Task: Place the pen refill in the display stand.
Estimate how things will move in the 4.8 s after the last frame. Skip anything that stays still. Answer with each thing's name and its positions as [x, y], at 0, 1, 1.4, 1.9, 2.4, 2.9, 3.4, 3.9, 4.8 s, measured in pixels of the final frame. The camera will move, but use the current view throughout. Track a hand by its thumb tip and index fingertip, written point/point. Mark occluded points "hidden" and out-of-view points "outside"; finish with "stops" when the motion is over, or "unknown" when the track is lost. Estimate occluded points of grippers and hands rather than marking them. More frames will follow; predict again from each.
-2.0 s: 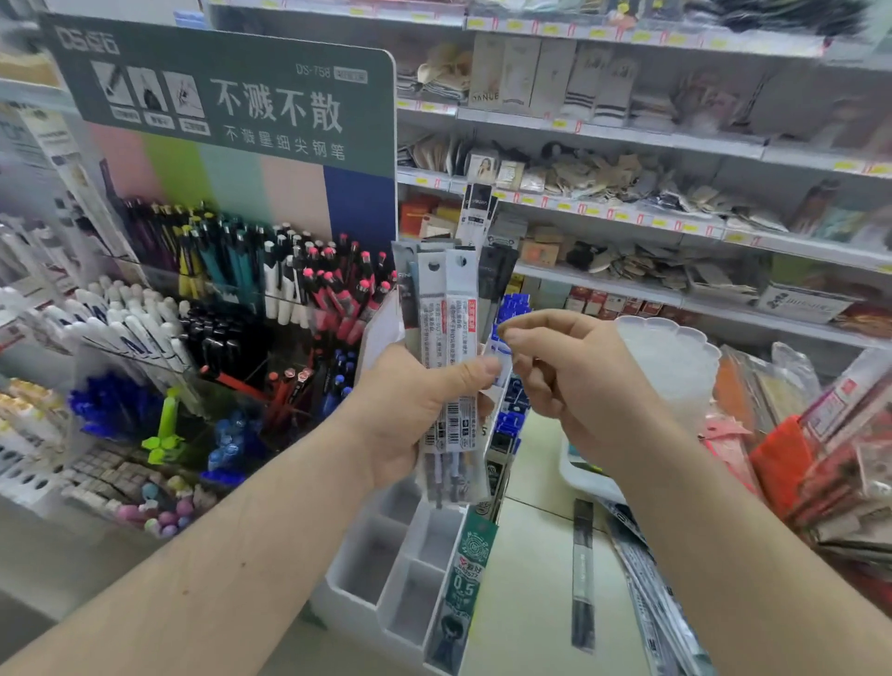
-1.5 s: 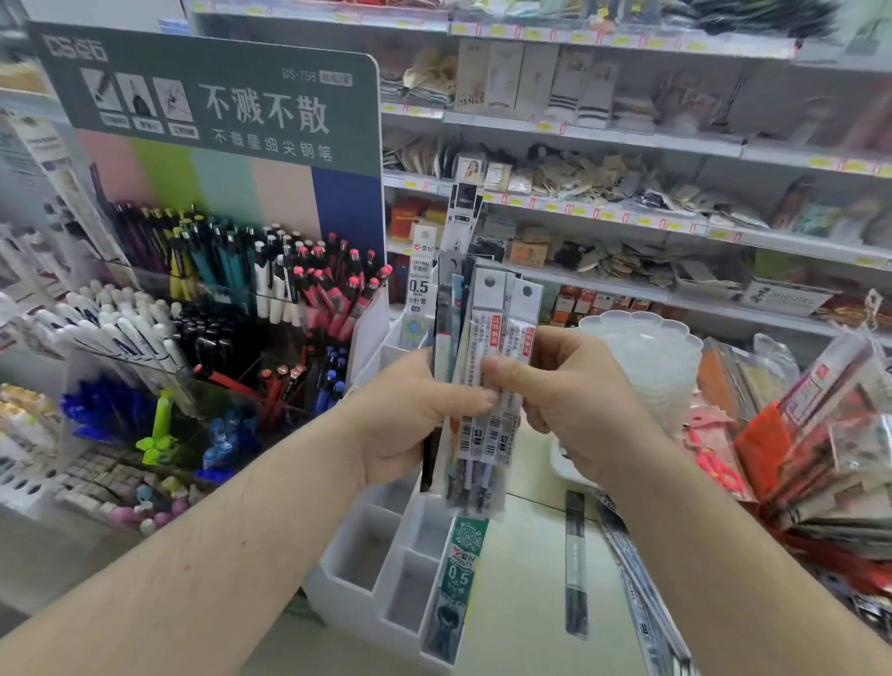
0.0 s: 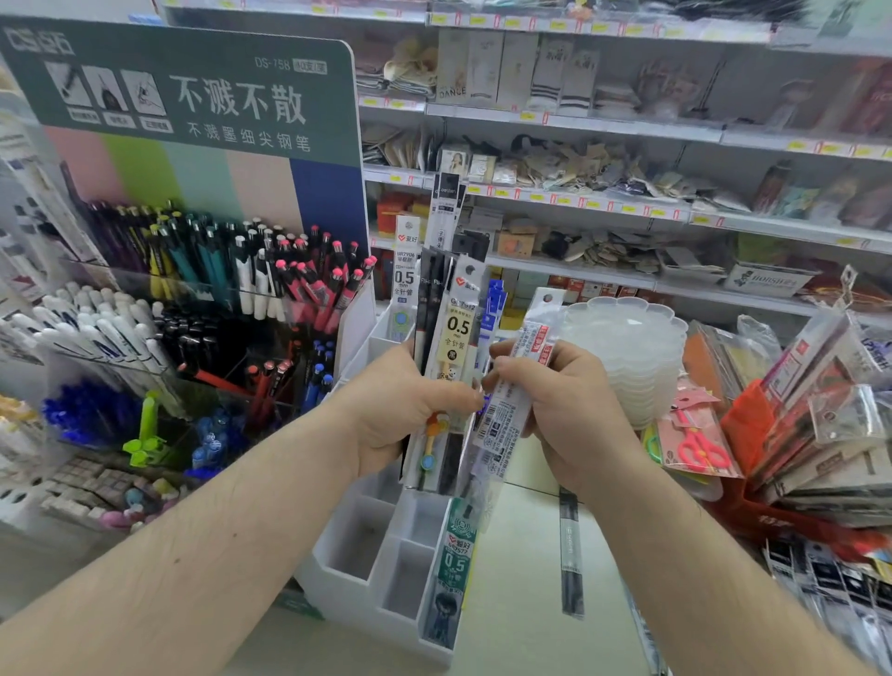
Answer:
bundle of packaged pen refills: [438, 371] [436, 366] [438, 364] [441, 372] [326, 327] [340, 346] [336, 346] [397, 360] [393, 371]
pale blue 0.5 refill packs: [510, 397] [509, 346] [560, 340] [526, 350] [610, 328] [448, 230] [395, 283] [397, 271] [403, 236]
yellow 0.5 refill packs: [449, 369] [454, 360] [454, 360] [464, 372] [343, 317] [347, 339] [344, 338] [428, 355] [488, 387]
black-and-white Deli refill packs: hidden hidden hidden hidden hidden hidden hidden [402, 342] [410, 382]
left hand: [477, 406]/[486, 374] [483, 402]/[492, 365] [485, 396]/[480, 360] [495, 407]/[487, 371] [386, 321]/[379, 306] [395, 344]/[388, 339] [394, 339]/[386, 331] [434, 367]/[456, 338] [447, 367]/[456, 350]
right hand: [497, 361]/[493, 354] [499, 337]/[506, 339] [543, 327]/[534, 330] [520, 348]/[512, 344] [595, 333]/[594, 330] [446, 241]/[452, 250] [397, 277]/[422, 297] [418, 330]/[423, 331] [475, 361]/[477, 345]

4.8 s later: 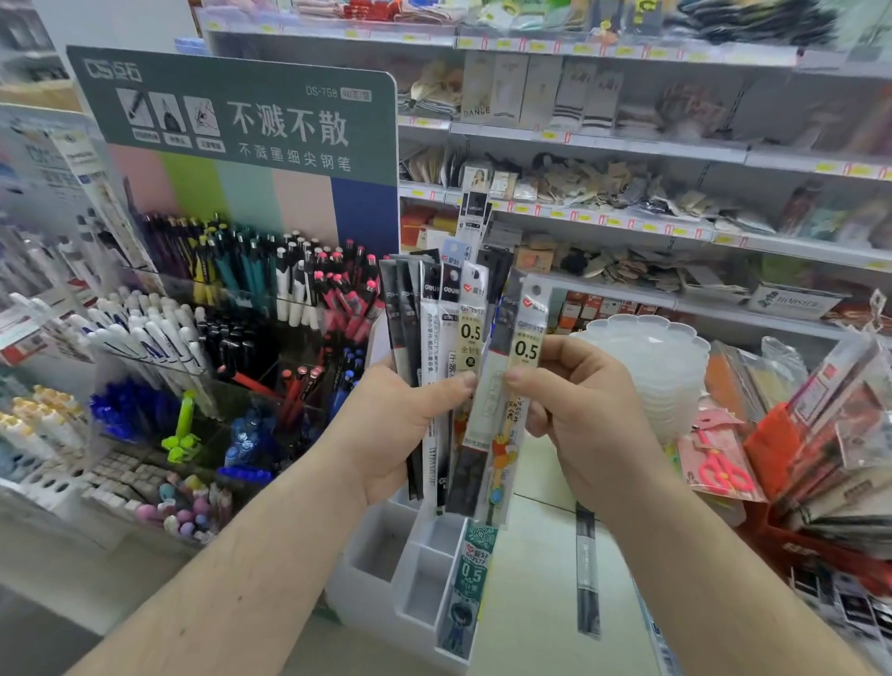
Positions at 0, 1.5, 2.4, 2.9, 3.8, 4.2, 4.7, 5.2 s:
bundle of packaged pen refills: [422, 379] [417, 369] [428, 378] [432, 382] [439, 386] [447, 387] [448, 385] [440, 387]
yellow 0.5 refill packs: [516, 397] [521, 405] [469, 409] stops
black-and-white Deli refill packs: [438, 390] [413, 363] [430, 360] [460, 385] [516, 398] [523, 412] [511, 409] [545, 407]
dark grey refill packs: [485, 397] [444, 379] [459, 379] [545, 362] [554, 367] [554, 358] [553, 354] [594, 340]
left hand: [475, 377]/[482, 361] [453, 364]/[477, 366] [475, 385]/[484, 368] [467, 399]/[494, 374] [480, 398]/[485, 378] [500, 406]/[488, 381] [483, 393]/[481, 375] [475, 404]/[470, 377]
right hand: [501, 372]/[505, 357] [514, 402]/[521, 397] [505, 334]/[506, 349] [533, 316]/[523, 337] [512, 344]/[505, 360] [485, 373]/[488, 372] [482, 341]/[504, 377] [547, 321]/[509, 350]

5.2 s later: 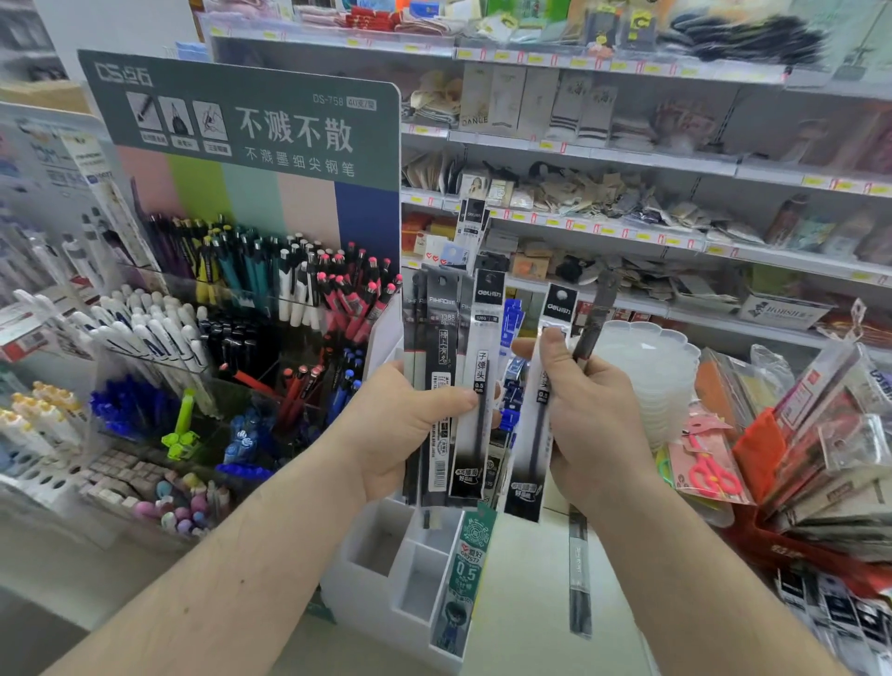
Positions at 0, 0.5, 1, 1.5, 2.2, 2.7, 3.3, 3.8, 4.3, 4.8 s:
bundle of packaged pen refills: [438, 386] [448, 390] [411, 369] [394, 354] [399, 358] [401, 356] [410, 360] [391, 357] [426, 365] [434, 374]
black-and-white Deli refill packs: [539, 404] [497, 397] [525, 349] [500, 243] [461, 231] [470, 237] stops
dark grey refill packs: [587, 342] [546, 349] [585, 347] [556, 208] [488, 252] [493, 328] [455, 370] [500, 358] [515, 362] [510, 373]
left hand: [472, 403]/[467, 378] [492, 408]/[471, 379] [443, 365]/[457, 362] [422, 346]/[431, 341] [428, 349]/[432, 340] [432, 352]/[437, 347] [443, 348]/[445, 343] [410, 331]/[435, 344] [444, 333]/[474, 351] [467, 347]/[475, 366]
right hand: [543, 323]/[506, 351] [515, 323]/[513, 382] [561, 309]/[568, 337] [533, 195]/[545, 233] [466, 252]/[480, 267] [487, 296]/[474, 314] [447, 342]/[448, 343] [504, 324]/[497, 333] [521, 325]/[520, 334] [514, 335]/[504, 341]

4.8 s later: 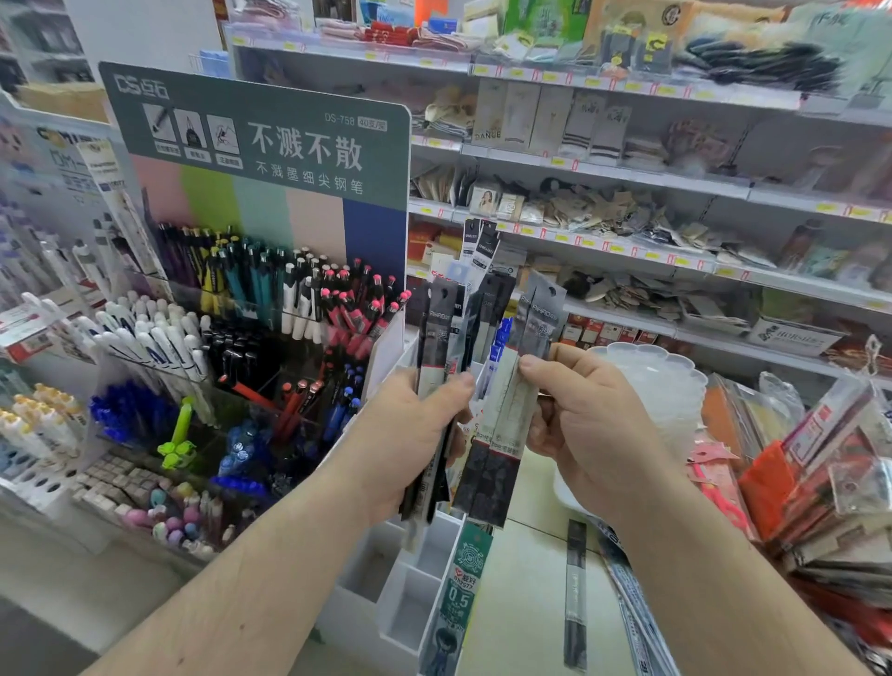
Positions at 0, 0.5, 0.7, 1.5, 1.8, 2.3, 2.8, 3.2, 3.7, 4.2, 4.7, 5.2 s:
bundle of packaged pen refills: [433, 397] [452, 407] [479, 434] [521, 495] [509, 499] [500, 493] [491, 489] [427, 409] [438, 417] [451, 434] [454, 432] [463, 441]
dark grey refill packs: [510, 400] [509, 417] [557, 439] [584, 506] [592, 509] [567, 507] [548, 509] [589, 334] [501, 300] [489, 307] stops
blue 0.5 refill pack: hidden hidden hidden [536, 518] [522, 523] [518, 519] [501, 512] [441, 428] [449, 434] [463, 451] [466, 450] [474, 456]
single black-and-white Deli refill pack: hidden hidden hidden hidden hidden hidden hidden hidden [474, 468] [482, 472] [484, 471] [494, 476]
left hand: [468, 371]/[475, 391] [475, 391]/[497, 409] [508, 429]/[524, 436] [568, 477]/[565, 490] [559, 501]/[562, 481] [554, 499]/[556, 486] [542, 507]/[543, 489] [463, 394]/[473, 388] [474, 401]/[482, 397] [489, 415]/[495, 412] [489, 415]/[495, 412] [498, 422]/[504, 417]
right hand: [516, 361]/[505, 368] [516, 373]/[514, 383] [550, 395]/[539, 395] [591, 469]/[584, 467] [602, 471]/[580, 465] [575, 471]/[569, 474] [549, 475]/[543, 479] [587, 328]/[590, 332] [500, 296]/[503, 305] [469, 332]/[476, 343] [486, 325]/[512, 258] [499, 331]/[506, 257]

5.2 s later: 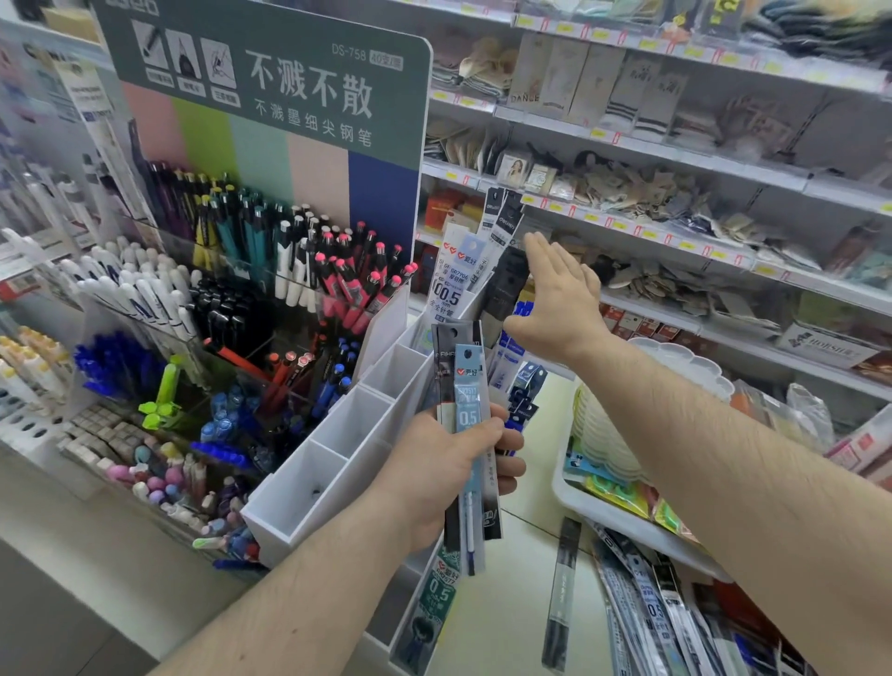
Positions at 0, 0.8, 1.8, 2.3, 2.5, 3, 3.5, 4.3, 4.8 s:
bundle of packaged pen refills: [459, 435] [486, 477] [532, 553] [527, 547] [520, 540] [466, 442] [412, 372] [448, 400] [480, 458]
blue 0.5 refill pack: [470, 453] [516, 490] [636, 526] [700, 549] [684, 558] [651, 483] [575, 225] [552, 234] [617, 396]
single black-and-white Deli refill pack: [489, 477] hidden [572, 562] [649, 575] [644, 576] [610, 455] [554, 217] [504, 233] [504, 233]
left hand: [499, 418]/[507, 414] [515, 475]/[557, 473] [567, 587]/[601, 568] [569, 556]/[582, 553] [558, 549]/[562, 535] [491, 446]/[523, 443] [440, 378]/[459, 356] [472, 409]/[495, 390] [519, 457]/[539, 437]
right hand: [513, 316]/[530, 234] [500, 482]/[522, 448] [550, 528]/[589, 523] [635, 527]/[637, 530] [617, 525]/[618, 537] [606, 431]/[613, 459] [544, 222]/[541, 252] [519, 250]/[520, 256] [556, 392]/[564, 413]

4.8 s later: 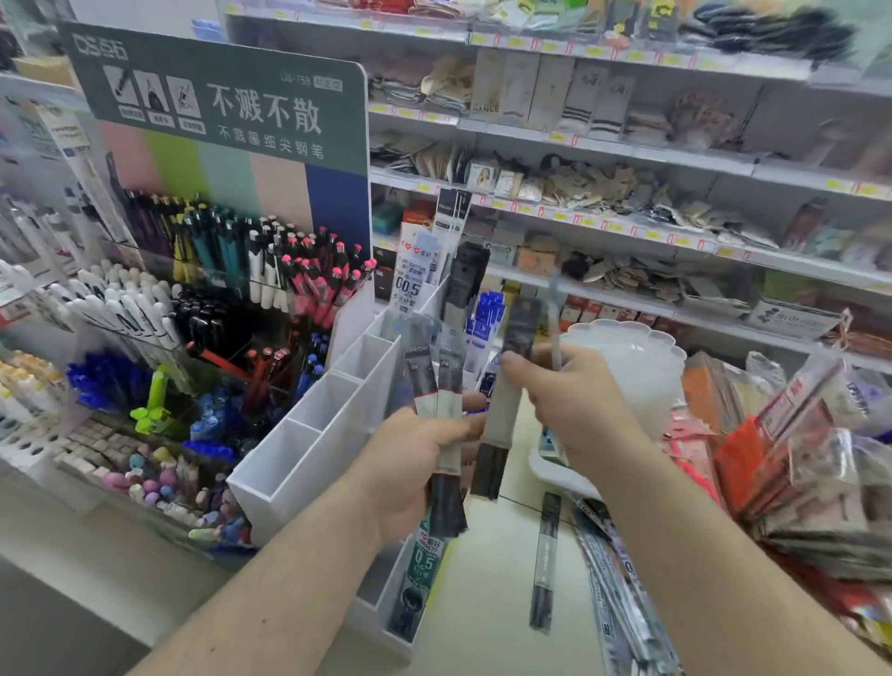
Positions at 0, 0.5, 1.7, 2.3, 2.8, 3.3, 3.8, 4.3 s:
bundle of packaged pen refills: [443, 425] [477, 472] [464, 495] [489, 421] [546, 290] [470, 288] [462, 284] [462, 289]
blue 0.5 refill pack: [555, 355] [553, 400] [550, 392] [550, 392] [591, 285] [489, 274] [464, 301] [518, 365]
left hand: [477, 420]/[495, 402] [499, 430]/[527, 480] [519, 486]/[528, 474] [491, 440]/[504, 459] [445, 427]/[446, 412] [423, 452]/[439, 434] [426, 436]/[439, 420] [481, 428]/[482, 427]
right hand: [504, 359]/[509, 374] [493, 416]/[507, 425] [495, 400]/[509, 397] [485, 403]/[510, 412] [533, 290]/[541, 294] [461, 290]/[470, 298] [455, 323]/[465, 318] [499, 325]/[460, 347]

